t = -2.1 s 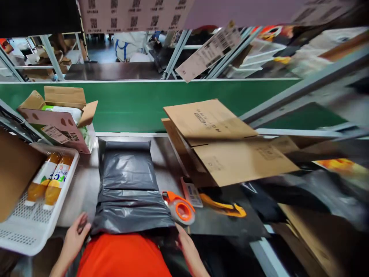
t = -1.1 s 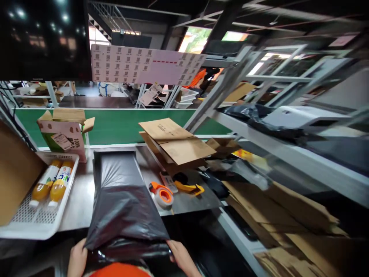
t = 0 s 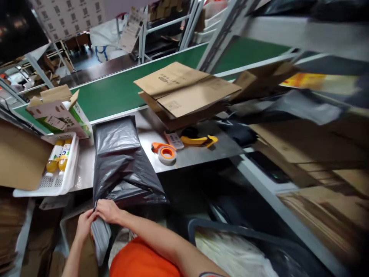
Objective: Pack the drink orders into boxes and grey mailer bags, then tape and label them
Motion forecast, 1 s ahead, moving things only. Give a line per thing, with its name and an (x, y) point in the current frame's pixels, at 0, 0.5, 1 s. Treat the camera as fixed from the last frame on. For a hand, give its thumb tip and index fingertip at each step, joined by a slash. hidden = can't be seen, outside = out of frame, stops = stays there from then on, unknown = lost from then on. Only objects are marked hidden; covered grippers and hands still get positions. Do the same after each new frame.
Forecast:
left hand: (97, 211)/(98, 211) (93, 213)/(94, 211) (81, 195)/(94, 179)

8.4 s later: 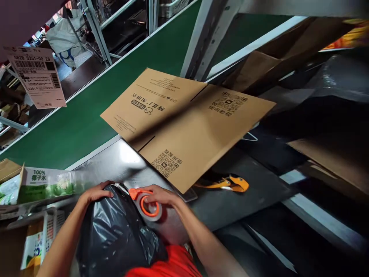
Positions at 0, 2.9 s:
grey mailer bag: (115, 235) (103, 208)
left hand: (111, 195)/(115, 184) (138, 240)/(144, 233)

